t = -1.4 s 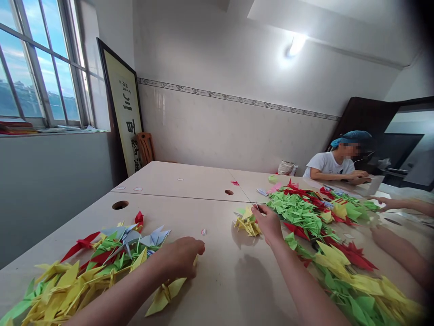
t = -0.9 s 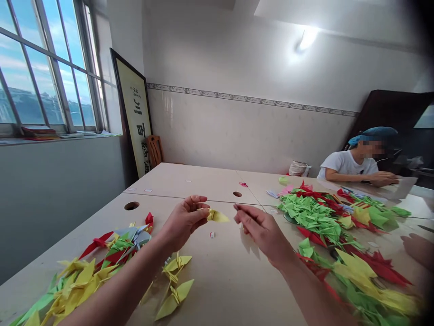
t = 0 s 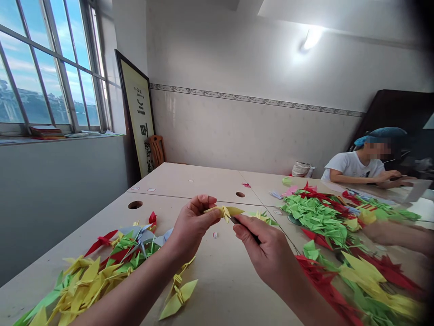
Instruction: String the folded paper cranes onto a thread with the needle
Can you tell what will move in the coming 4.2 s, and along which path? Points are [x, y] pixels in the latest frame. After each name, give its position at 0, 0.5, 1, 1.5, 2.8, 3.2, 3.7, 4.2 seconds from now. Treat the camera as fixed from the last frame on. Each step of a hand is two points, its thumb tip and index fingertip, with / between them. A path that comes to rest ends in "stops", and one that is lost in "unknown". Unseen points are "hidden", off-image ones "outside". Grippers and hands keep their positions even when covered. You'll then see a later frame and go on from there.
black thread snips: [245, 229] [243, 221] [250, 213] [252, 224] [237, 231] [236, 224] [242, 231] [242, 230]
yellow paper crane: [228, 213] [225, 212] [232, 219] [235, 223] hidden hidden hidden hidden
yellow paper crane: hidden hidden hidden hidden [215, 216] [220, 215] [214, 206] [228, 214]
left hand: [222, 209]/[213, 202] [218, 213]/[213, 199] [225, 217]/[221, 206] [229, 224]/[225, 214] [216, 214]/[212, 199] [222, 214]/[216, 202] [215, 208]/[206, 199] [227, 217]/[217, 208]
right hand: [238, 227]/[229, 219] [240, 219]/[234, 229] [242, 222]/[237, 210] [242, 215]/[242, 218] [231, 221]/[225, 223] [232, 222]/[228, 233] [230, 227]/[227, 235] [231, 227]/[228, 236]

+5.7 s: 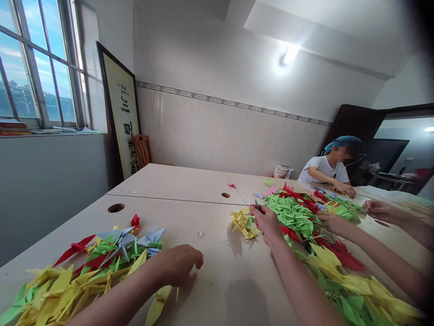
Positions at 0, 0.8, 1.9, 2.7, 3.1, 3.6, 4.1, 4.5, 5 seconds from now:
black thread snips: [258, 207] [223, 232] [227, 226] [258, 209] [250, 212] [231, 223] [221, 227] [215, 233] [216, 232]
yellow paper crane: hidden [205, 223] [204, 208] [245, 213] hidden hidden hidden hidden hidden
yellow paper crane: [159, 303] [159, 303] [159, 303] [159, 303] [160, 300] [162, 295] [201, 227] [200, 227] [193, 223]
left hand: [180, 281]/[201, 271] [205, 217]/[206, 198] [200, 208]/[195, 197] [199, 266]/[206, 245] [167, 284]/[180, 284] [148, 304]/[164, 305] [204, 228]/[198, 209] [203, 231]/[196, 206] [192, 217]/[191, 217]
right hand: [250, 205]/[248, 209] [214, 230]/[208, 223] [219, 225]/[214, 220] [251, 208]/[249, 210] [247, 211]/[245, 212] [224, 223]/[221, 223] [214, 224]/[208, 225] [210, 230]/[204, 232] [210, 230]/[206, 235]

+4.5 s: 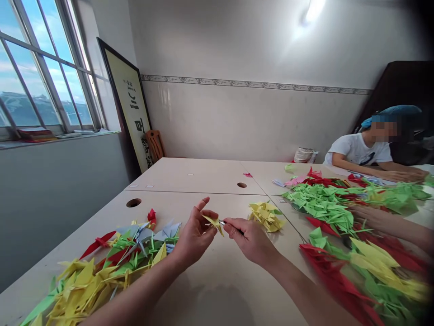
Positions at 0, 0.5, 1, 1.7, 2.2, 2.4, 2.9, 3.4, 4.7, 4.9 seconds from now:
black thread snips: [233, 228] [234, 228] [225, 227] [235, 221] [275, 203] [274, 203] [264, 207] [247, 227] [242, 233] [241, 233]
yellow paper crane: [214, 223] [205, 220] [214, 226] [213, 227] [263, 210] [259, 220] [249, 250] stops
pale lavender paper crane: [169, 233] [169, 233] [169, 233] [169, 233] [169, 233] [169, 233] [168, 233] [190, 216] [211, 224] [216, 229]
left hand: [219, 226]/[209, 199] [206, 212]/[205, 211] [211, 216]/[210, 218] [210, 217]/[208, 219] [214, 218]/[209, 214] [200, 208]/[199, 201] [168, 228]/[174, 228] [187, 208]/[193, 199] [205, 219]/[204, 198] [208, 227]/[214, 210]
right hand: [226, 225]/[220, 227] [226, 227]/[222, 230] [225, 231]/[225, 228] [224, 228]/[226, 214] [266, 201]/[264, 205] [267, 203]/[267, 204] [254, 206]/[254, 209] [241, 229]/[240, 233] [232, 232]/[229, 234] [233, 232]/[230, 237]

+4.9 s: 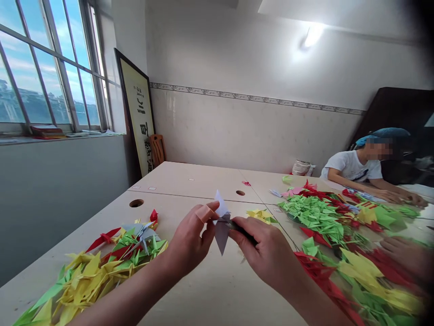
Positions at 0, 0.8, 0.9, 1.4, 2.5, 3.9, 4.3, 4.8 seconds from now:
black thread snips: [241, 231] [255, 216] [264, 208] [262, 213] [239, 232] [256, 219] [265, 206] [267, 213]
pale lavender paper crane: [222, 222] [239, 223] [248, 215] [238, 236] stops
pale lavender paper crane: hidden hidden hidden [187, 251] [214, 226] [232, 218] [254, 208] hidden
left hand: [212, 224]/[219, 209] [218, 226]/[225, 209] [212, 217]/[218, 203] [188, 246]/[197, 237] [213, 232]/[221, 215] [220, 216]/[218, 218] [225, 226]/[224, 222] [175, 261]/[187, 245]
right hand: [233, 230]/[231, 234] [244, 213]/[242, 216] [253, 208]/[251, 212] [254, 213]/[253, 215] [229, 231]/[222, 234] [234, 224]/[236, 207] [252, 207]/[252, 214] [258, 214]/[261, 209]

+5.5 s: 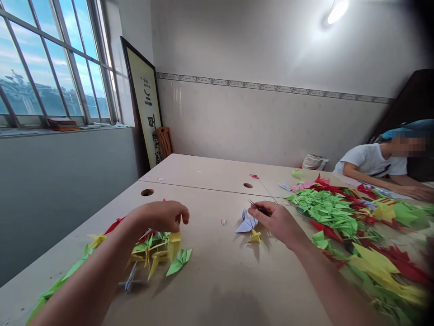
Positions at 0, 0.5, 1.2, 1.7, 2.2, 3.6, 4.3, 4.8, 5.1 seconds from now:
black thread snips: [260, 208] [241, 217] [249, 217] [256, 220] [257, 210] [250, 221] [253, 222] [259, 219] [261, 222]
yellow paper crane: [174, 242] [218, 201] [226, 203] [238, 216] [246, 228] hidden hidden hidden hidden
green paper crane: [179, 262] [179, 262] [179, 262] [179, 262] [179, 262] [222, 205] [231, 216] [239, 209] [227, 199]
left hand: [176, 227]/[189, 225] [213, 201]/[215, 194] [223, 207]/[223, 206] [227, 213]/[231, 225] [232, 220]/[240, 227] [219, 194]/[214, 187] [230, 206]/[225, 196] [239, 213]/[233, 196] [234, 205]/[227, 200]
right hand: [251, 209]/[249, 210] [232, 218]/[228, 220] [241, 216]/[234, 213] [245, 221]/[235, 215] [247, 208]/[246, 214] [243, 222]/[234, 215] [238, 222]/[238, 222] [244, 217]/[241, 222] [243, 222]/[238, 220]

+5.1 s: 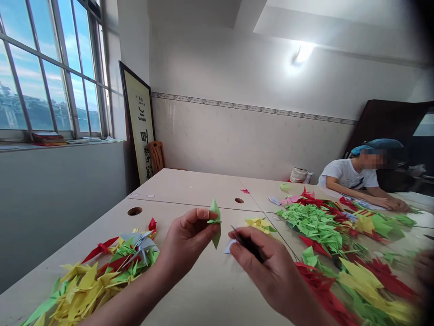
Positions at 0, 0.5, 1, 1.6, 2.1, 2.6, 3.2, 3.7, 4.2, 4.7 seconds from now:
black thread snips: [248, 244] [229, 245] [229, 254] [270, 212] [270, 212] [254, 223] [229, 239] [234, 241] [241, 233] [235, 260]
green paper crane: [215, 222] [220, 221] [218, 223] [254, 214] [245, 221] stops
pale lavender paper crane: hidden hidden hidden hidden hidden hidden [191, 212] [212, 228] [220, 239] [206, 212]
left hand: [222, 227]/[216, 222] [214, 232]/[222, 225] [212, 230]/[218, 223] [216, 233]/[220, 219] [156, 229]/[166, 220] [142, 232]/[154, 225] [186, 204]/[187, 198] [208, 218]/[207, 212] [221, 245]/[226, 221] [207, 214]/[214, 217]
right hand: [231, 245]/[227, 242] [224, 250]/[218, 259] [224, 259]/[218, 261] [257, 213]/[256, 215] [258, 213]/[258, 212] [242, 223]/[241, 223] [222, 238]/[217, 234] [225, 239]/[219, 244] [228, 236]/[226, 243] [225, 240]/[221, 253]

